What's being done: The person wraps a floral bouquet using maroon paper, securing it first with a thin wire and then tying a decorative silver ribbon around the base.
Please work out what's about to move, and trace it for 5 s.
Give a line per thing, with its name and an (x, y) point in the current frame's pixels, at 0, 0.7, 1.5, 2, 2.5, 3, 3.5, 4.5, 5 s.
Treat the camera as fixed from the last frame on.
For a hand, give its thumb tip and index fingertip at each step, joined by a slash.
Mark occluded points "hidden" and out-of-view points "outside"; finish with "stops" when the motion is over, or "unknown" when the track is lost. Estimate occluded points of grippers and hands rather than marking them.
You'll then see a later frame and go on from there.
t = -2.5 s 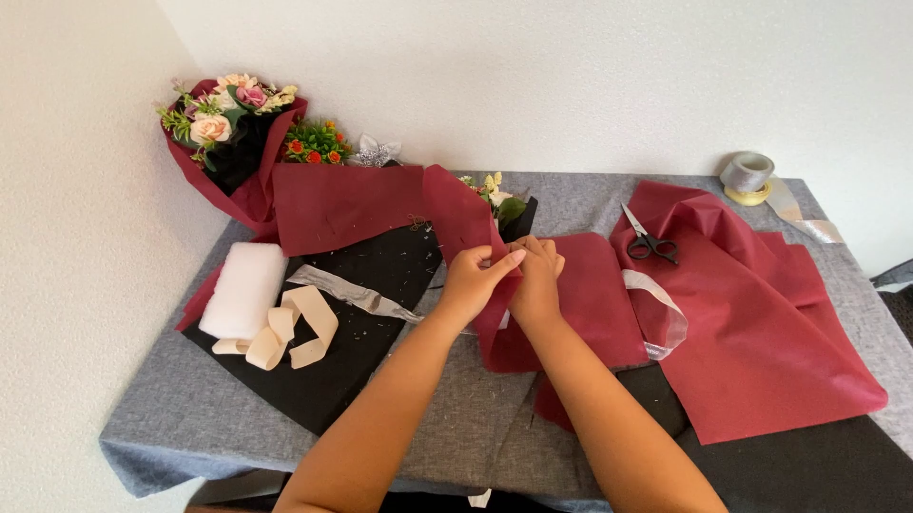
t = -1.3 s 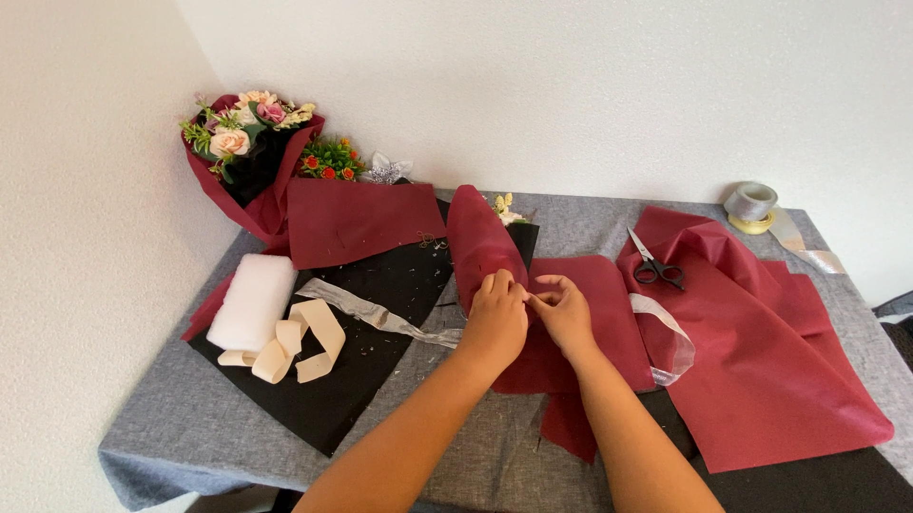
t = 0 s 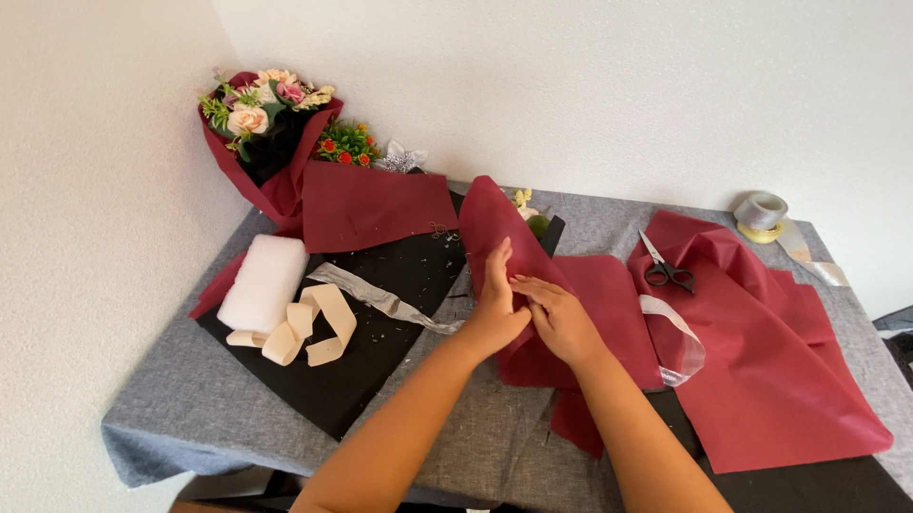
left hand: (519, 313)/(506, 245) (443, 256)/(409, 237) (533, 307)/(517, 274) (563, 328)/(524, 267) (550, 298)/(555, 269) (555, 301)/(567, 284) (542, 304)/(542, 284) (537, 299)/(546, 294) (537, 302)/(549, 295)
right hand: (532, 302)/(511, 288) (535, 305)/(510, 293) (577, 299)/(566, 289) (530, 304)/(529, 286) (527, 308)/(525, 301) (533, 305)/(529, 300) (544, 290)/(539, 305) (523, 222)/(529, 227) (511, 207)/(519, 211)

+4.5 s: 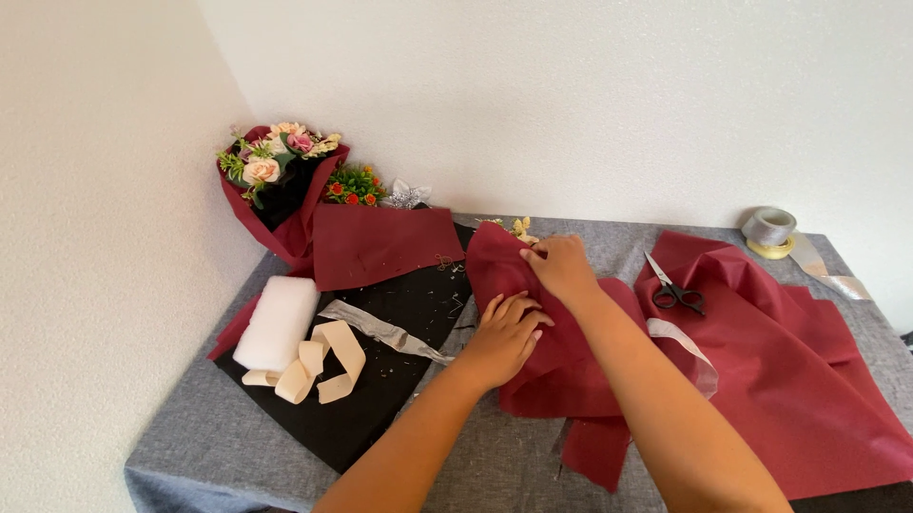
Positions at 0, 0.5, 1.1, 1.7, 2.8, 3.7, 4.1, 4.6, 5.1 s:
maroon wrapping paper sheet: (553, 335) (551, 334) (552, 355) (497, 352) (495, 348) (497, 353) (533, 348) (533, 325) (543, 330)
small white flower bouquet on foam block: (521, 231) (521, 231) (521, 231) (506, 279) (503, 289) (505, 275) (503, 272) (515, 245) (515, 232)
left hand: (537, 330)/(547, 324) (537, 334)/(549, 326) (450, 320)/(454, 295) (424, 367)/(413, 353) (432, 369)/(423, 352) (425, 371)/(426, 358) (490, 344)/(505, 349) (495, 333)/(513, 316) (526, 358)/(535, 333)
right hand: (522, 251)/(528, 256) (509, 238)/(518, 241) (596, 239)/(581, 250) (496, 328)/(542, 284) (498, 343)/(544, 300) (541, 327)/(495, 315) (528, 335)/(537, 284) (523, 326)/(534, 307) (546, 335)/(562, 326)

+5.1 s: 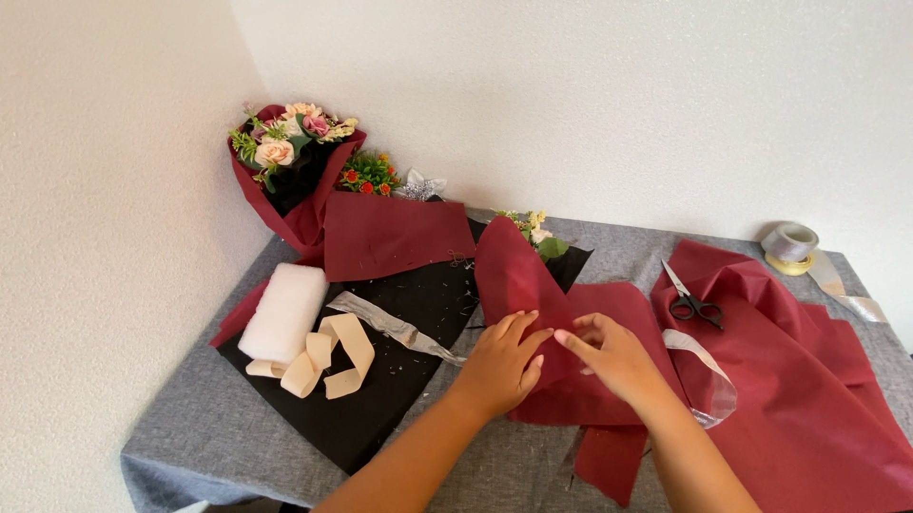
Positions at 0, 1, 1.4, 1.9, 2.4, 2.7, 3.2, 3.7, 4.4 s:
maroon wrapping paper sheet: (556, 331) (569, 335) (567, 335) (566, 333) (553, 332) (554, 330) (560, 327) (562, 339) (559, 351)
left hand: (538, 358)/(548, 333) (550, 334)/(552, 323) (551, 337)/(556, 324) (552, 338)/(553, 331) (553, 335)/(558, 324) (557, 338)/(562, 325) stops
right hand: (560, 336)/(574, 327) (559, 300)/(559, 304) (562, 295)/(553, 296) (576, 283)/(577, 282) (542, 240)/(546, 247) (531, 234)/(534, 241) (529, 261)/(540, 246) (540, 258)/(529, 254) (500, 246)/(511, 231)

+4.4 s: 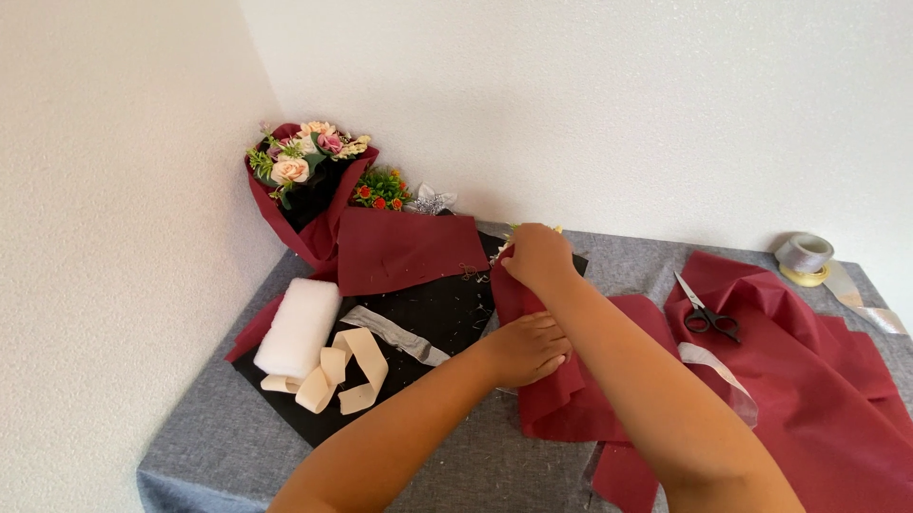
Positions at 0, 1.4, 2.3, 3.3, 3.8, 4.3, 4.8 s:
maroon wrapping paper sheet: (568, 370) (584, 370) (589, 361) (590, 362) (601, 365) (596, 364) (569, 354)
left hand: (569, 360)/(570, 348) (575, 360)/(565, 355) (574, 355)/(575, 347) (573, 342)/(580, 347) (570, 346)/(571, 361) (567, 355)/(557, 365) (562, 356)/(561, 347)
right hand: (506, 263)/(517, 247) (506, 280)/(508, 286) (567, 285)/(571, 270) (562, 302)/(554, 285) (711, 399)/(744, 439) (683, 392)/(728, 427) (619, 348)/(634, 375)

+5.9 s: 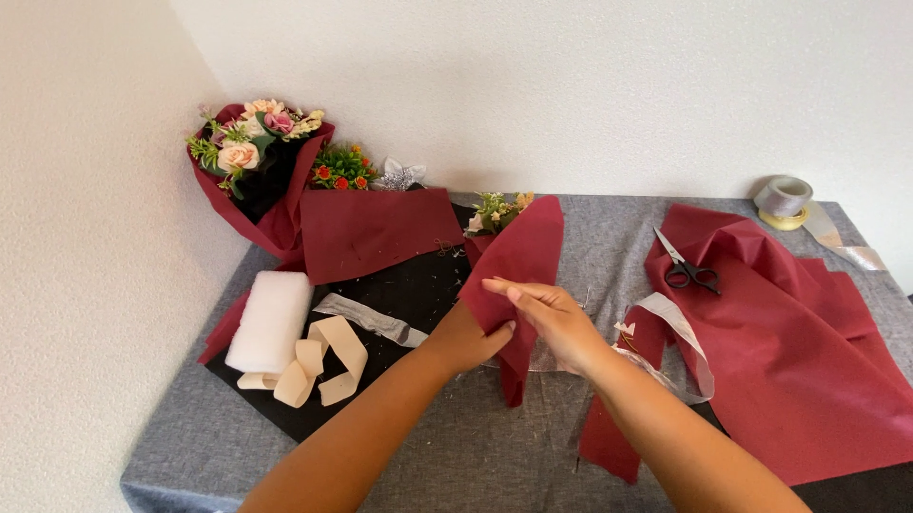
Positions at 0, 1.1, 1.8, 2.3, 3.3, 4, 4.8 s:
left hand: (518, 327)/(517, 304) (476, 317)/(474, 321) (490, 304)/(470, 298) (478, 302)/(466, 308) (476, 304)/(465, 317) (498, 307)/(506, 294) (492, 310)/(510, 296)
right hand: (509, 290)/(488, 284) (525, 327)/(515, 326) (527, 324)/(520, 326) (527, 319)/(519, 323) (525, 318)/(517, 321) (522, 316)/(514, 319) (523, 246)/(513, 189)

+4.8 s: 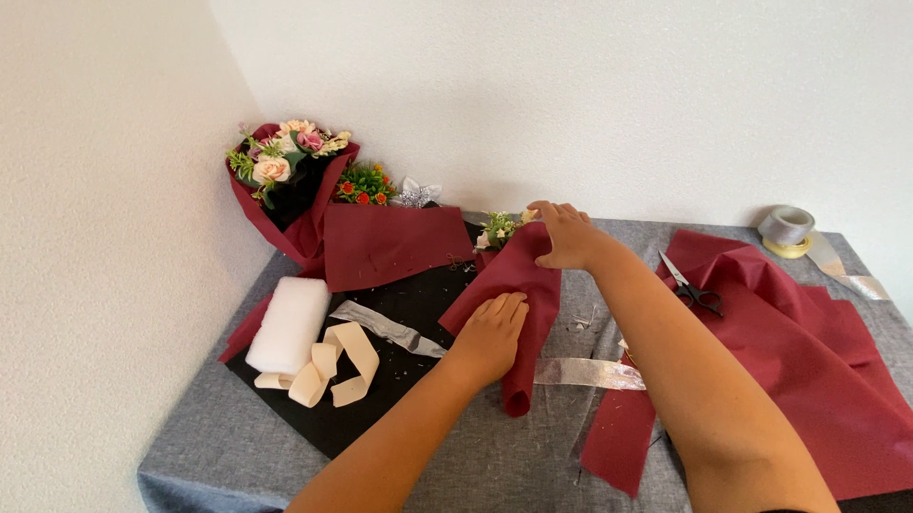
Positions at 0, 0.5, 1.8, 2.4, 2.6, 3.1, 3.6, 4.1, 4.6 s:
maroon wrapping paper sheet: (518, 292) (521, 296) (527, 317) (526, 323) stops
left hand: (507, 324)/(525, 312) (507, 325)/(524, 314) (512, 334)/(524, 312) (512, 341)/(532, 312) (515, 346)/(537, 312) (517, 343)/(534, 312) (512, 343)/(538, 310) (525, 338)/(532, 310) (540, 330)/(537, 306)
right hand: (538, 264)/(530, 210) (544, 249)/(550, 235) (567, 254)/(571, 246) (556, 265)/(555, 254) (561, 277)/(563, 267) (550, 307)/(546, 285) (552, 260)/(540, 270) (561, 257)/(560, 262) (542, 285)/(536, 276)

